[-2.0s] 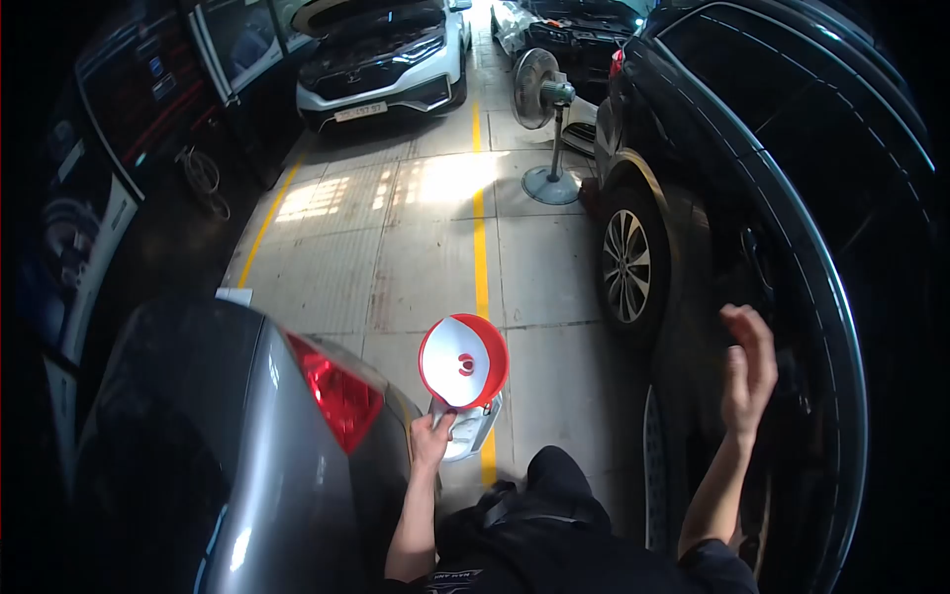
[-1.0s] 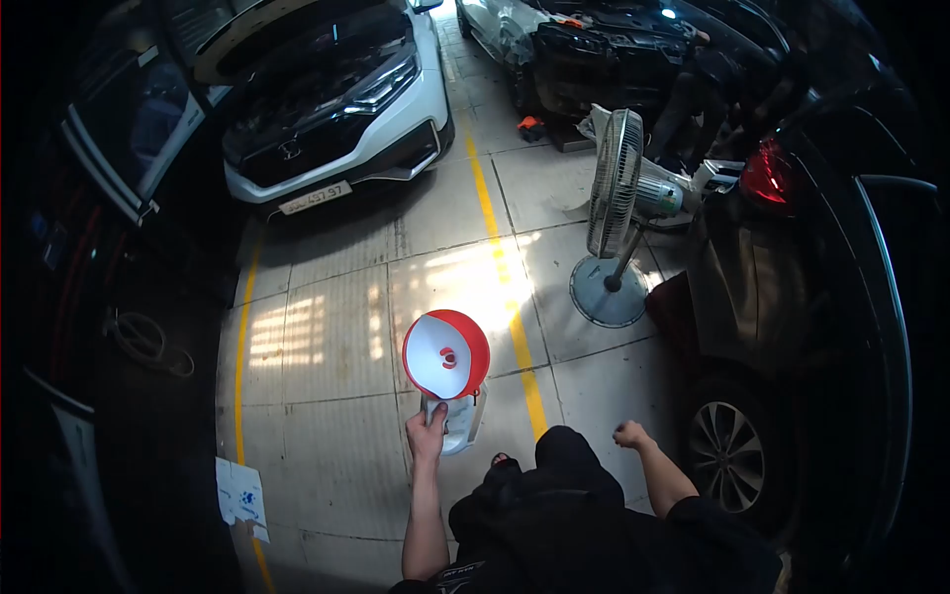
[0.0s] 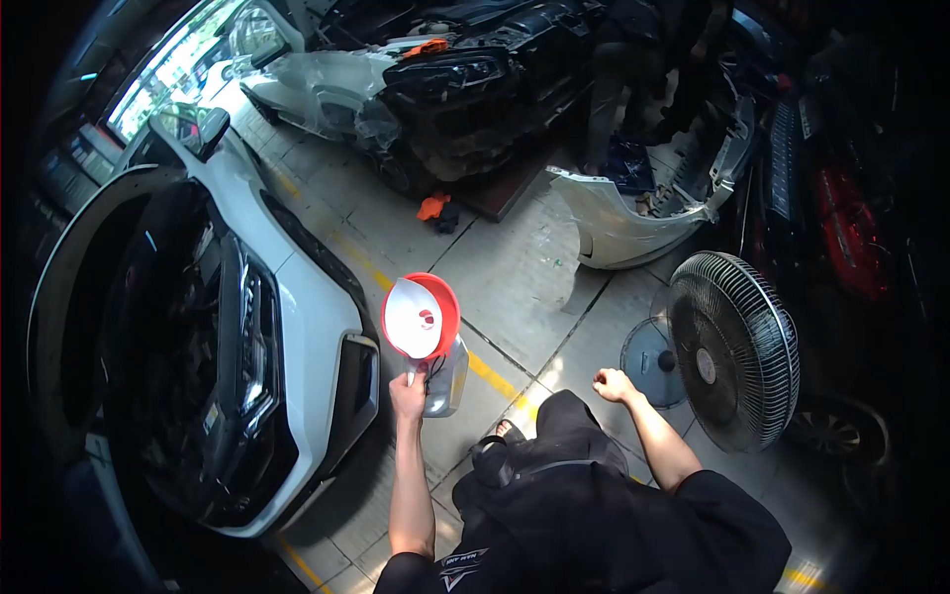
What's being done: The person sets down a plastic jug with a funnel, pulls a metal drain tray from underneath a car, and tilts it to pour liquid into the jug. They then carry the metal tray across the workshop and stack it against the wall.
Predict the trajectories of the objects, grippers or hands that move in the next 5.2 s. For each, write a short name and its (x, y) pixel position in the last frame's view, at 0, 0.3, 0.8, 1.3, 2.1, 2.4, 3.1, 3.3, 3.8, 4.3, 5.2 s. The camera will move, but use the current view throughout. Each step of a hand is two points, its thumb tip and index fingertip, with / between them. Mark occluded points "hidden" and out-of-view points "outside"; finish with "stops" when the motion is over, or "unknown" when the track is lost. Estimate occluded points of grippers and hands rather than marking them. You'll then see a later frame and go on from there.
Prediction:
grey plastic jug with red funnel: (429, 345) (434, 248) (495, 166) (540, 196) (567, 207) stops
rectangular metal drain tray: (499, 184) (499, 184) (499, 184) (499, 184) (499, 184) (499, 184) (499, 184) (499, 184) (499, 184) (507, 190) (500, 211)
left hand: (423, 363)/(425, 381) (422, 247)/(420, 262) (480, 153)/(478, 161) (528, 183)/(528, 184) (529, 194)/(525, 195) (462, 209)/(458, 210) (435, 218)/(441, 212) (460, 207)/(454, 205) (481, 206)/(480, 209) (496, 222)/(496, 226) (480, 262)/(480, 266)
right hand: (595, 386)/(596, 380) (608, 421)/(606, 429) (533, 186)/(534, 187) (493, 237)/(499, 240) (509, 244)/(509, 245) (513, 234)/(514, 235) (497, 247)/(498, 246) (495, 246)/(496, 245) (504, 251)/(505, 252) (510, 253)/(512, 253) (505, 278)/(507, 277)

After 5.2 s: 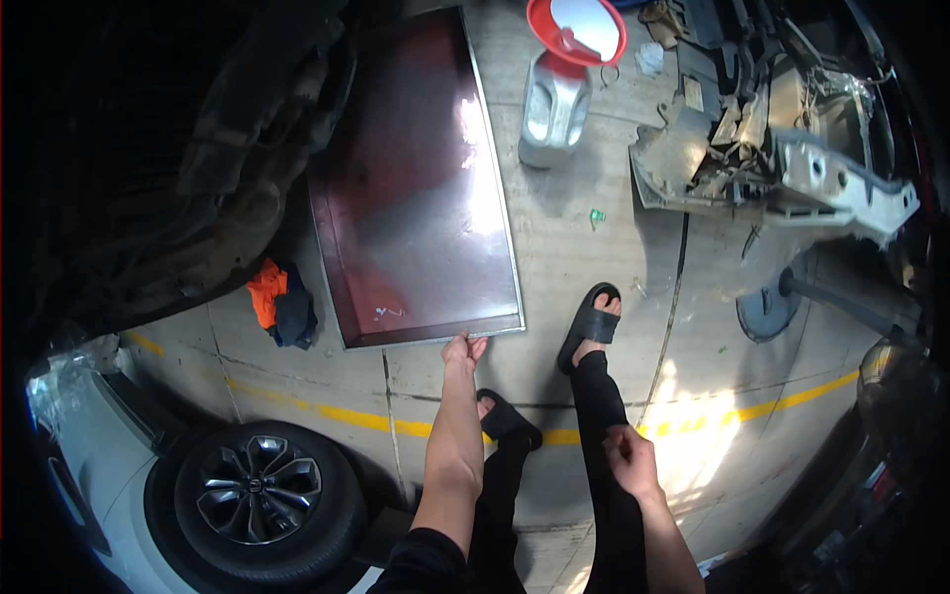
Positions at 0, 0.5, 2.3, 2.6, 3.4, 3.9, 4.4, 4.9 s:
rectangular metal drain tray: (414, 181) (444, 258) (450, 271) (450, 271) (450, 271) (448, 282) (451, 319) (473, 374)
left hand: (465, 324)/(470, 329) (495, 405)/(495, 405) (491, 561)/(482, 555) (467, 554)/(457, 548) (374, 401)/(366, 401) (374, 339)/(367, 345) (376, 383)/(374, 385) (398, 448)/(399, 452)
right hand: (612, 442)/(611, 434) (594, 380)/(596, 370) (622, 536)/(631, 525) (607, 530)/(618, 517) (559, 357)/(573, 342) (535, 283)/(548, 280) (547, 313)/(550, 314) (579, 354)/(581, 353)

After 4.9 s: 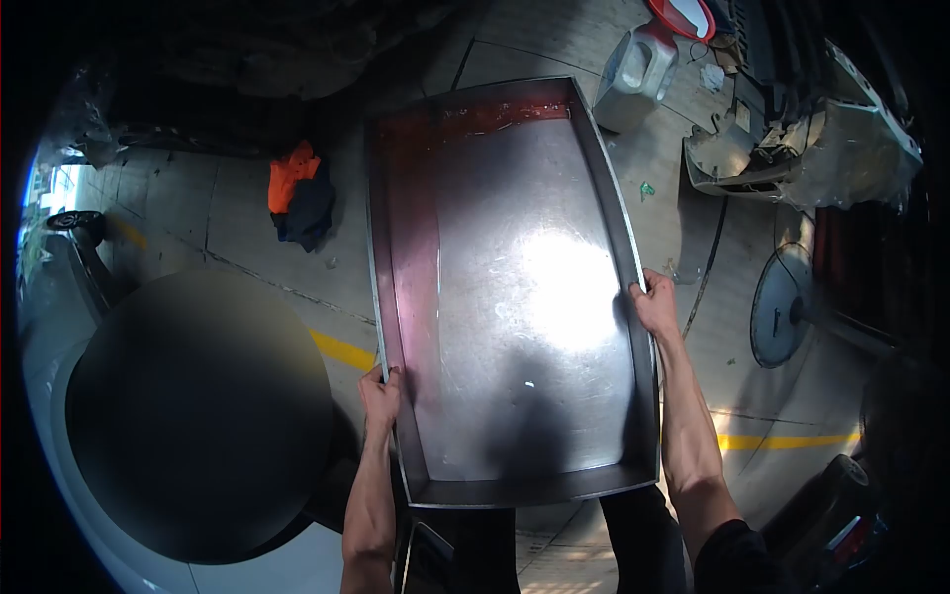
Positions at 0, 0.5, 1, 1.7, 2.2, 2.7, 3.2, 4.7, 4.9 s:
rectangular metal drain tray: (509, 294) (533, 368) (567, 491) (609, 591) outside outside (626, 561) (720, 300) (746, 296)
left hand: (394, 368)/(392, 375) (413, 482)/(415, 489) outside outside outside outside outside outside outside
right hand: (635, 285)/(636, 286) (705, 353)/(704, 353) (748, 478)/(745, 462) (759, 568)/(759, 558) (780, 588)/(782, 579) outside/(784, 582) (815, 514)/(814, 494) (853, 324)/(843, 310) (862, 316)/(849, 304)

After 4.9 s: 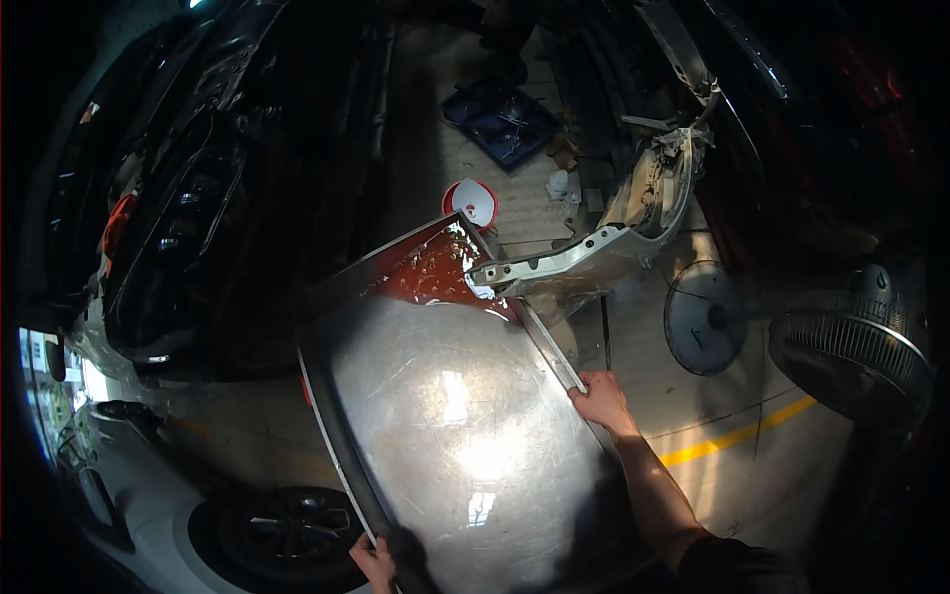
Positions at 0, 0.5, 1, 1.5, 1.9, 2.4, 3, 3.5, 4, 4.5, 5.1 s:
rectangular metal drain tray: (463, 419) (461, 399) (458, 397) (455, 397) (452, 395) (452, 399) (454, 391) (453, 389) stops
left hand: (382, 535)/(382, 534) (365, 528)/(362, 524) (360, 525)/(355, 520) (367, 526)/(366, 523) (361, 524)/(360, 522) (355, 529)/(353, 522) (347, 522)/(344, 514) (340, 522)/(341, 512) (339, 521)/(340, 511) (333, 520)/(334, 512) (326, 519)/(327, 512)
right hand: (574, 390)/(575, 382) (572, 376)/(577, 369) (570, 373)/(573, 371) (567, 378)/(573, 376) (563, 378)/(567, 373) (560, 378)/(566, 373) (560, 367)/(565, 355) stops

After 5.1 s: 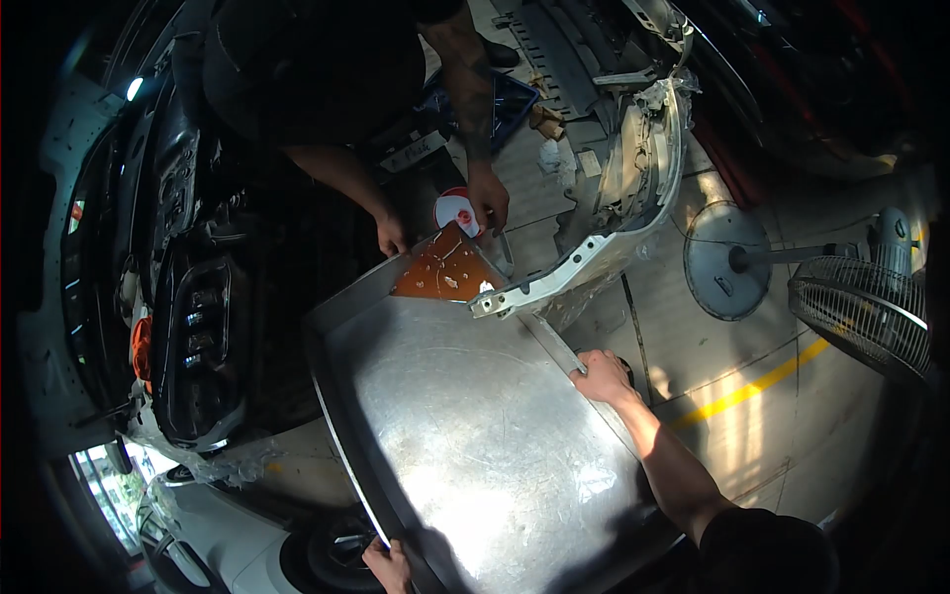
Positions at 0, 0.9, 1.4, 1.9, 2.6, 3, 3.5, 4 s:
left hand: (391, 542)/(392, 536) (386, 542)/(384, 536) (385, 543)/(385, 541) (378, 546)/(375, 541) (371, 542)/(368, 538) (367, 542)/(365, 539) (361, 544)/(359, 540) (356, 543)/(354, 539)
right hand: (573, 375)/(580, 360) (572, 372)/(579, 366) (571, 357)/(579, 368) stops

